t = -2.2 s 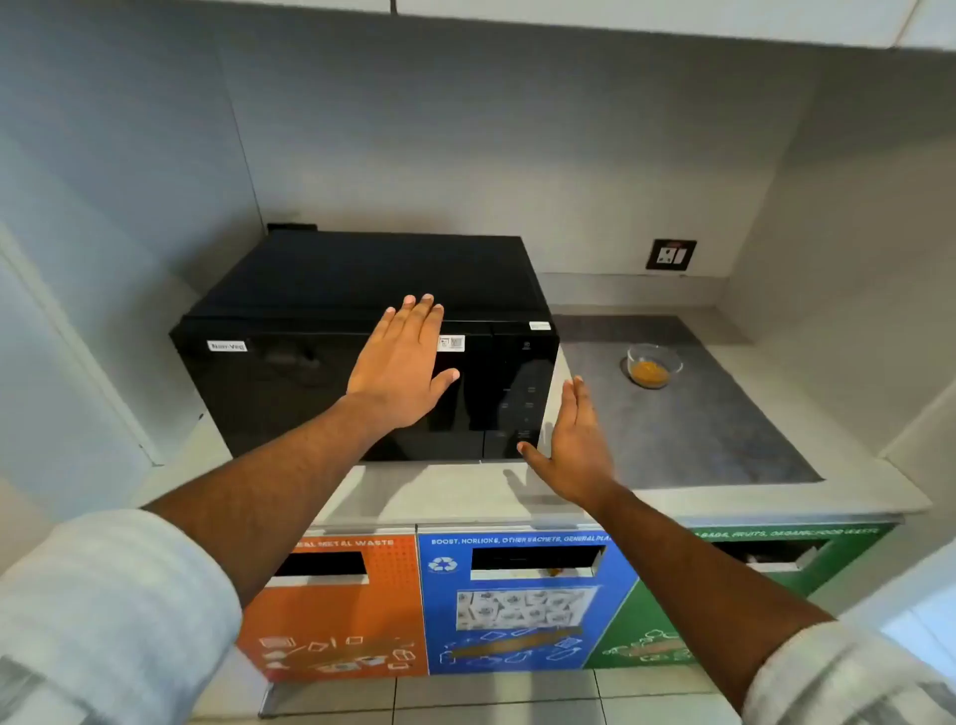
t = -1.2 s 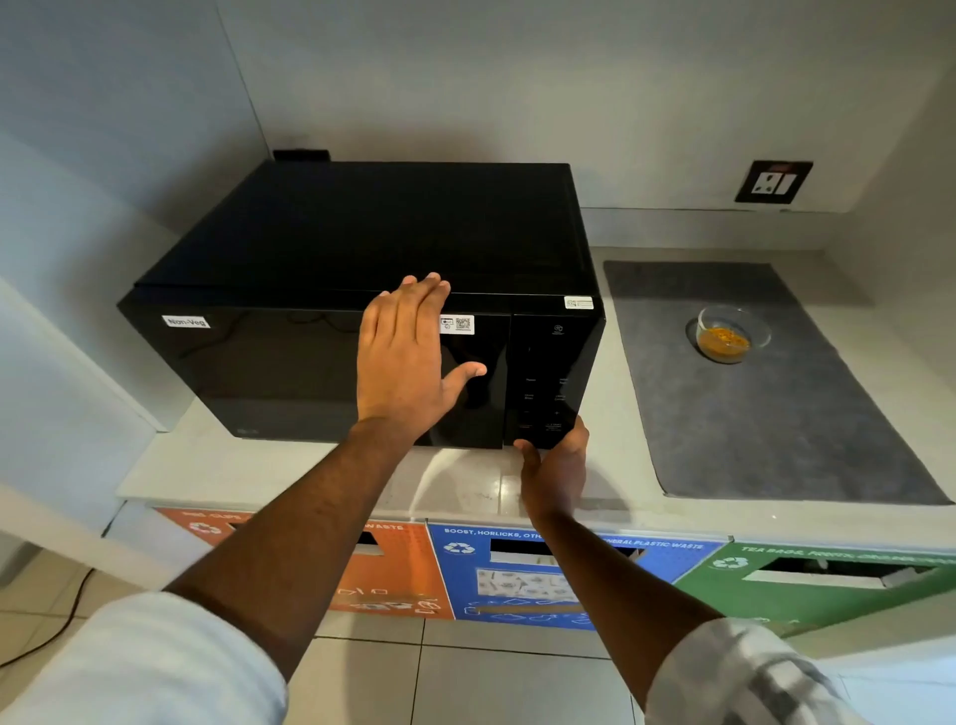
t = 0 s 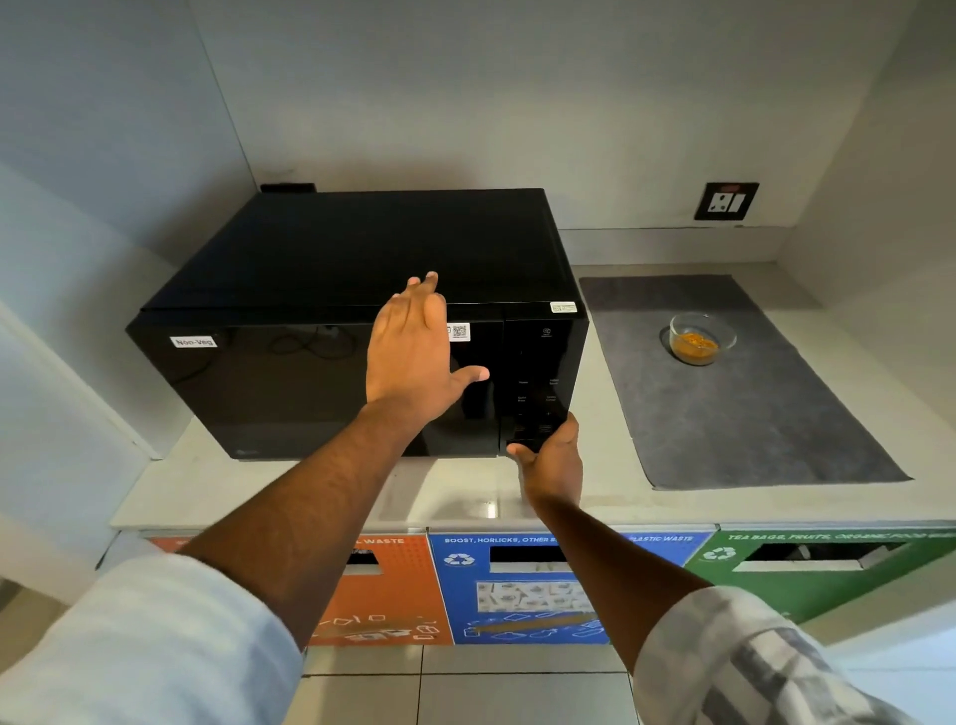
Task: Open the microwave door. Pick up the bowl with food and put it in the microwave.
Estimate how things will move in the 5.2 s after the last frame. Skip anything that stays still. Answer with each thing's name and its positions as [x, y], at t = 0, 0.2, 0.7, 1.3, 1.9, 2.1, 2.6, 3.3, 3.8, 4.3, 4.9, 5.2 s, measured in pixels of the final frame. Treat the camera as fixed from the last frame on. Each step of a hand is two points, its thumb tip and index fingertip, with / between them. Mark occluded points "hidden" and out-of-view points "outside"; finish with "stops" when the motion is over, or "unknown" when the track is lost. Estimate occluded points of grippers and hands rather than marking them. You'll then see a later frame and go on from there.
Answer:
black microwave door: [329, 392] [331, 391] [327, 408] [285, 490] [156, 574] [108, 588] [70, 581] [110, 521] stops
left hand: [486, 374]/[435, 300] [490, 368]/[434, 296] [491, 388]/[434, 300] [301, 383]/[272, 356] [222, 458]/[127, 378] [182, 481]/[99, 392] [180, 497]/[81, 393] [418, 476]/[357, 382] [731, 459]/[652, 382] [735, 387]/[686, 368] [661, 321]/[656, 319] [671, 315]/[682, 319]
right hand: [510, 445]/[554, 417] [510, 440]/[554, 418] [515, 440]/[546, 414] [531, 340]/[577, 310] [493, 396]/[534, 310] [510, 403]/[534, 311] [502, 415]/[525, 314] [604, 457]/[636, 358] [789, 453]/[817, 381] [781, 376]/[784, 359] [735, 327]/[730, 334] [720, 318]/[699, 320]

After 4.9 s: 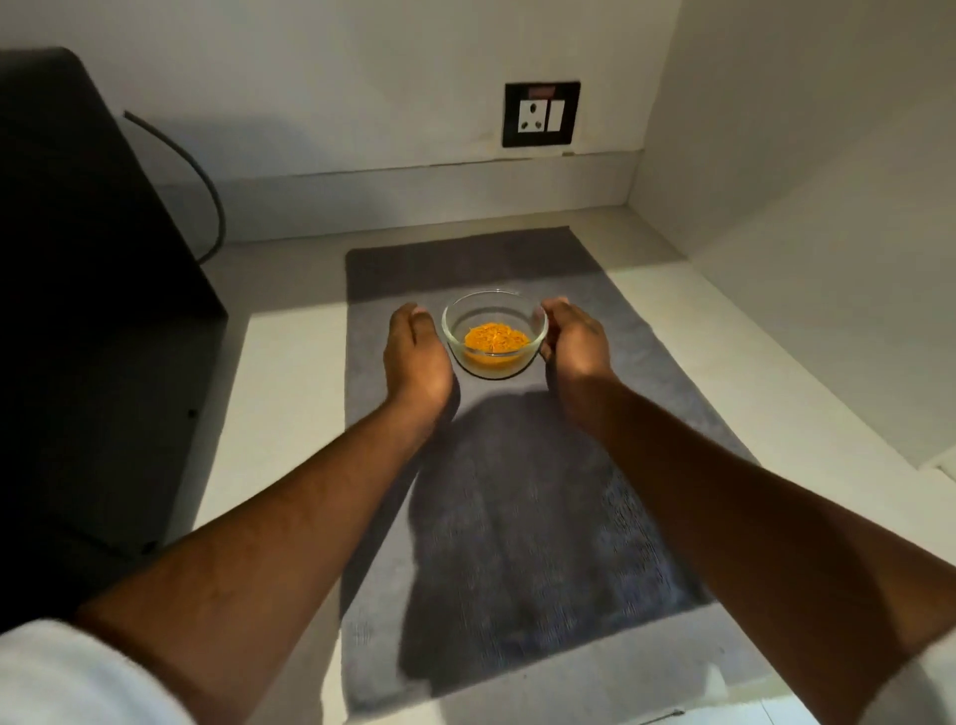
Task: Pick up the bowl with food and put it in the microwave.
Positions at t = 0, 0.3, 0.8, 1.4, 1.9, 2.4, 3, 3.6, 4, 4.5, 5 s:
glass bowl of orange food: [494, 335] [497, 335] [503, 377] [496, 602] hidden hidden outside outside outside outside outside
left hand: [418, 311]/[424, 306] [451, 298]/[471, 302] [454, 328]/[483, 334] [372, 524]/[461, 513] unknown
right hand: [548, 306]/[537, 320] [530, 293]/[503, 300] [532, 334]/[504, 328] [555, 511]/[491, 490] outside unknown

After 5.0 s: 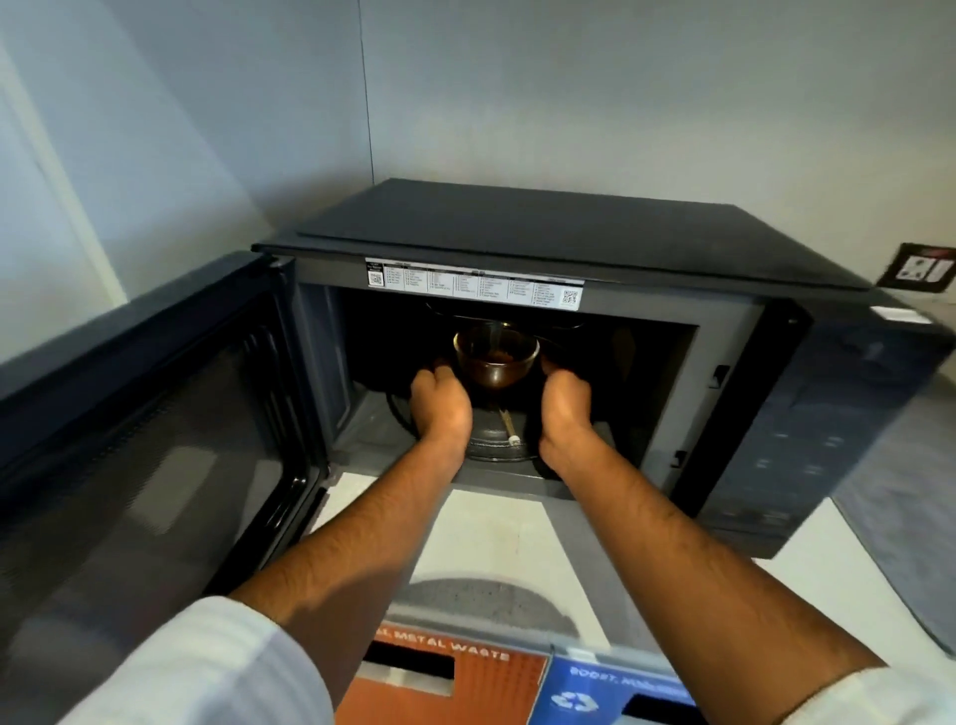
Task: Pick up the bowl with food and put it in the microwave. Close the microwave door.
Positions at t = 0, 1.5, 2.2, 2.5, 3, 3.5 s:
black microwave door: [134, 478] [78, 591] [414, 569] [475, 466] [491, 411] [497, 405]
left hand: [441, 367]/[453, 378] [18, 645]/outside [698, 465]/[488, 337] [771, 354]/[658, 274] [729, 308]/[666, 250] [717, 310]/[656, 256]
right hand: [535, 369]/[524, 365] [834, 439]/[880, 305] [895, 370]/[886, 307] outside/[853, 303] [791, 336]/[814, 292] [784, 333]/[809, 301]

